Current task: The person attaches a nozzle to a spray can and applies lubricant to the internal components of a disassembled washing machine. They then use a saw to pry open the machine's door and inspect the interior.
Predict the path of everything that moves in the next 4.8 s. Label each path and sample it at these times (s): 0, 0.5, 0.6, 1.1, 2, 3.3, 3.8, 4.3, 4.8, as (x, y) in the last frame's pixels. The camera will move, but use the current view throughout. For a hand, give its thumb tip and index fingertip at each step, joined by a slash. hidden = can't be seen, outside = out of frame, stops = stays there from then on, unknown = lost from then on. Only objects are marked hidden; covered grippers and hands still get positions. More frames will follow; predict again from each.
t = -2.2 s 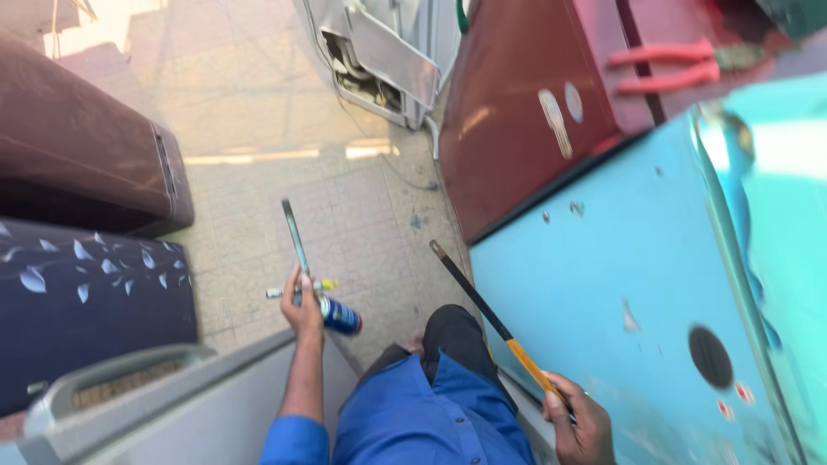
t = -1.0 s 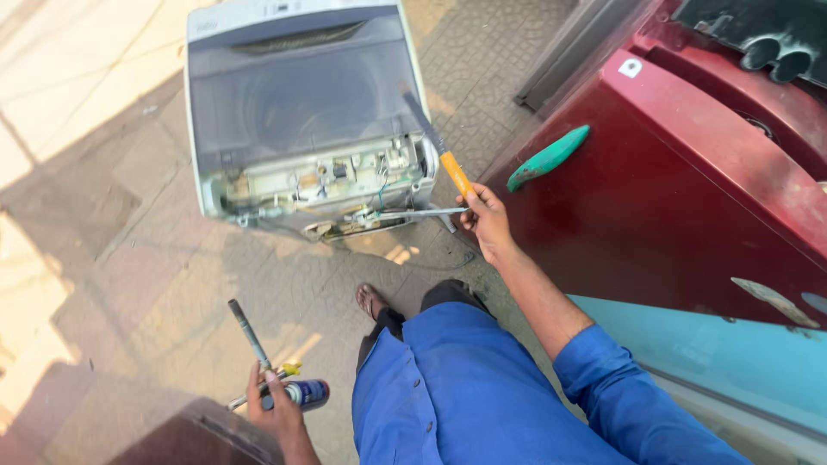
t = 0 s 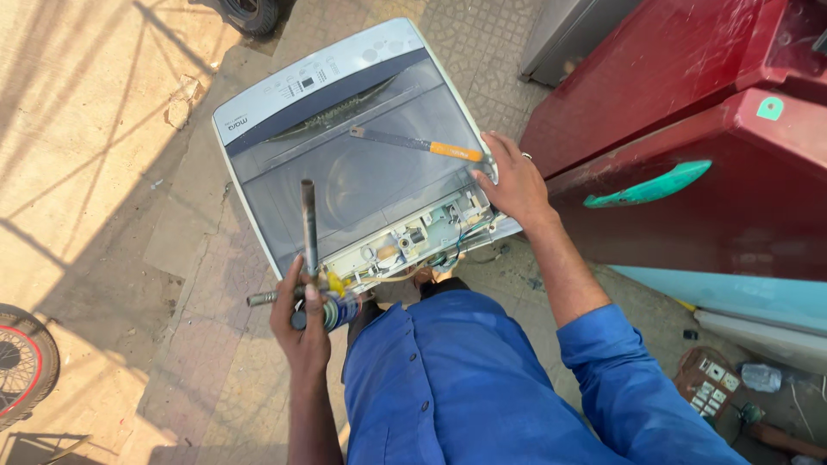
blue spray can: (336, 311) (397, 310) (393, 329) (399, 314) (409, 287) (350, 186) (343, 175) stops
metal torch nozzle with yellow valve: (311, 265) (371, 231) (363, 256) (374, 256) (274, 199) (352, 205) (352, 226) (361, 235) (361, 235)
left hand: (313, 289)/(300, 260) (376, 277)/(386, 244) (375, 274)/(386, 267) (339, 228)/(361, 255) (210, 165)/(227, 185) (326, 210)/(314, 186) (315, 192)/(304, 172) unknown
right hand: (472, 178)/(483, 134) (379, 326)/(390, 278) (377, 350)/(381, 303) (389, 333)/(401, 289) (403, 300)/(427, 260) (367, 232)/(408, 174) (478, 316)/(490, 298) (463, 412)/(470, 406) (470, 404)/(474, 396)

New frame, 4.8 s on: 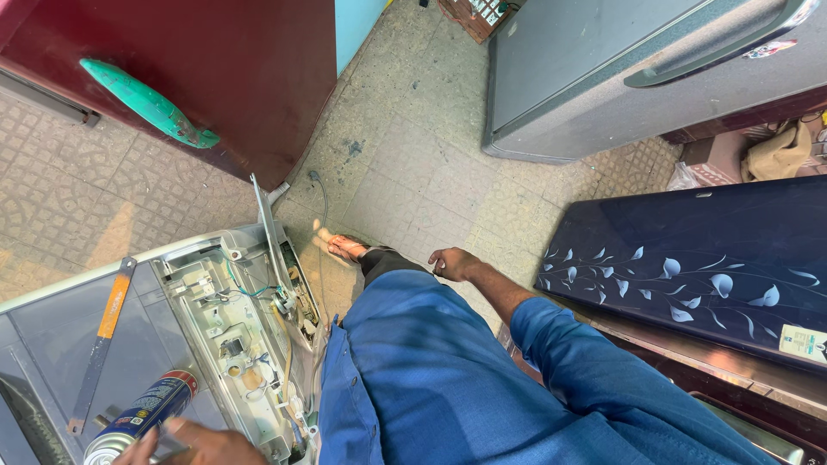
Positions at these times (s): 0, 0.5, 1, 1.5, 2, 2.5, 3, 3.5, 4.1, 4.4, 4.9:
left hand: (189, 416)/(173, 427) (289, 352)/(289, 346) (302, 346)/(305, 335) (302, 339)/(308, 324) (312, 275)/(320, 260) (335, 214)/(345, 202) (350, 134)/(364, 121) (368, 20)/(385, 10) outside outside (397, 20)/(403, 8)
right hand: (436, 272)/(431, 263) (442, 273)/(438, 263) (441, 269)/(435, 261) (442, 269)/(435, 261) (449, 246)/(440, 237) (465, 217)/(462, 211) (465, 214)/(462, 209) (470, 137)/(468, 134) (483, 132)/(480, 131) (501, 94)/(498, 92) (489, 81)/(482, 79)

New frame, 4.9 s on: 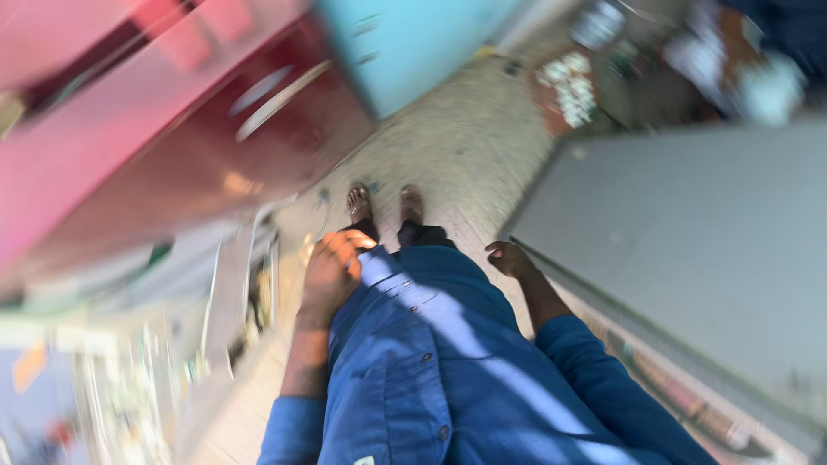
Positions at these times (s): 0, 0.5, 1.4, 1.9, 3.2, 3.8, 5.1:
left hand: (355, 257)/(366, 247) (302, 350)/(304, 335) outside/(202, 459) outside outside/(111, 459) outside/(113, 459) (148, 370)/(97, 371)
right hand: (482, 256)/(480, 246) (421, 251)/(417, 240) (170, 340)/(183, 342) (109, 346)/(101, 343) (151, 383)/(137, 376) (137, 363)/(119, 355) (128, 360)/(131, 357)

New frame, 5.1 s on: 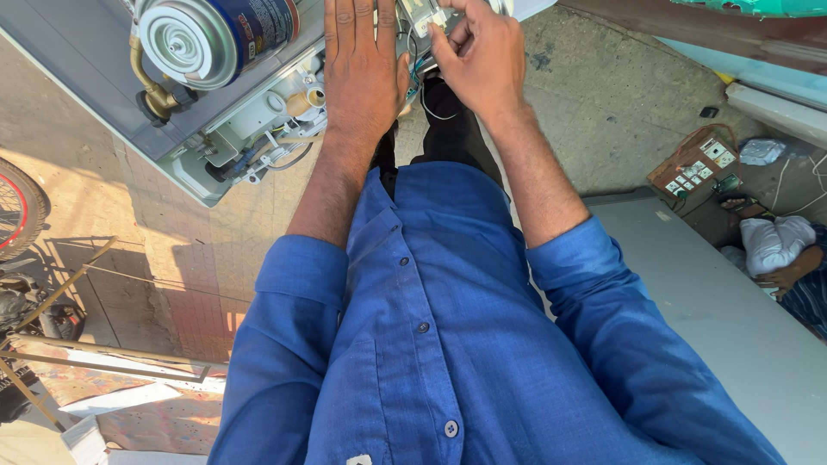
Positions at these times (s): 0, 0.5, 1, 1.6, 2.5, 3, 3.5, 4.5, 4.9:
hacksaw blade with orange end: hidden hidden hidden hidden hidden hidden hidden (543, 28) (530, 1)
left hand: (408, 52)/outside (388, 61)/(392, 24) (371, 139)/(364, 93) (299, 229)/(297, 207) (272, 245)/(271, 226) (269, 240)/(270, 222) (280, 236)/(280, 218) (396, 138)/(395, 110) (419, 41)/(394, 27)
right hand: (433, 25)/(446, 29) (440, 14)/(452, 35) outside outside (441, 59)/(430, 9) (441, 49)/outside unknown

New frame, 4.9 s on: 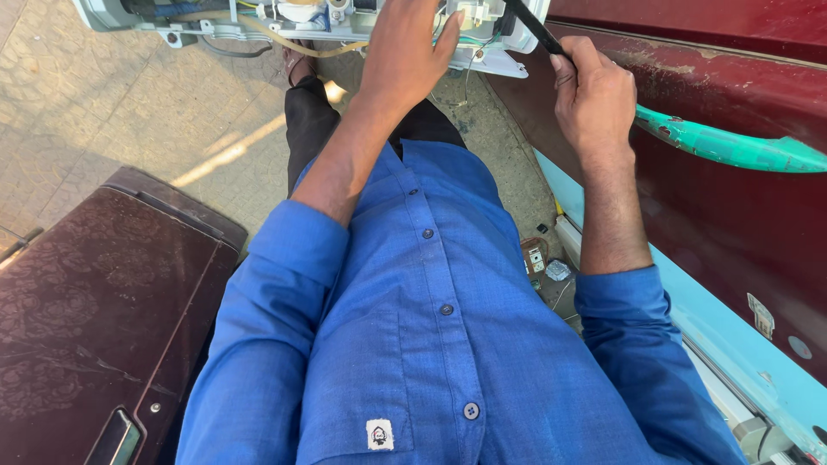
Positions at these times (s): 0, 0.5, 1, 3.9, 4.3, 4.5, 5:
hacksaw blade with orange end: (556, 49) (545, 69) (546, 63) hidden (777, 367) (671, 371) (431, 256)
left hand: (459, 21)/outside (473, 24)/outside (351, 33)/(362, 21) unknown
right hand: (557, 54)/(566, 51) (543, 93)/(546, 87) (530, 108)/(533, 109) (731, 310)/(744, 327) (769, 312)/(784, 329) (713, 336)/(725, 352) (418, 245)/(428, 245)

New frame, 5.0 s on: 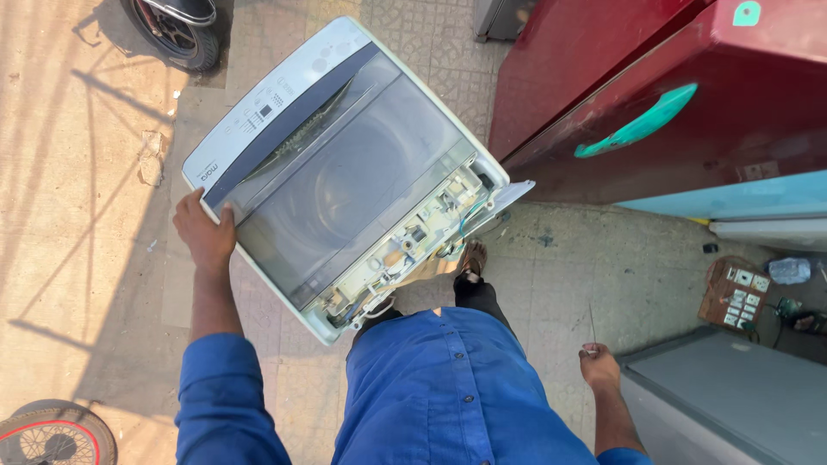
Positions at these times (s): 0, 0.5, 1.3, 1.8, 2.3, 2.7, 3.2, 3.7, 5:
hacksaw blade with orange end: (593, 341) (530, 441) (516, 429) (575, 345) (539, 311) (463, 278) (428, 261) (425, 265) (423, 278)
translucent gray washing machine lid: (339, 174) (351, 173) (304, 180) (320, 245) (333, 259) (333, 243) (344, 235) (346, 242) (355, 240)
left hand: (230, 205)/(201, 186) (278, 159)/(254, 114) (248, 128)/(250, 103) (315, 236)/(310, 212) (342, 301)/(325, 268) (417, 363)/(427, 357) (315, 341)/(298, 269) (317, 341)/(301, 272) (313, 337)/(305, 271)
right hand: (574, 340)/(583, 334) (521, 432)/(527, 427) (505, 428)/(509, 423) (566, 347)/(565, 334) (536, 316)/(530, 294) (462, 275)/(472, 243) (433, 249)/(455, 227) (432, 246)/(448, 227) (430, 251)/(438, 233)

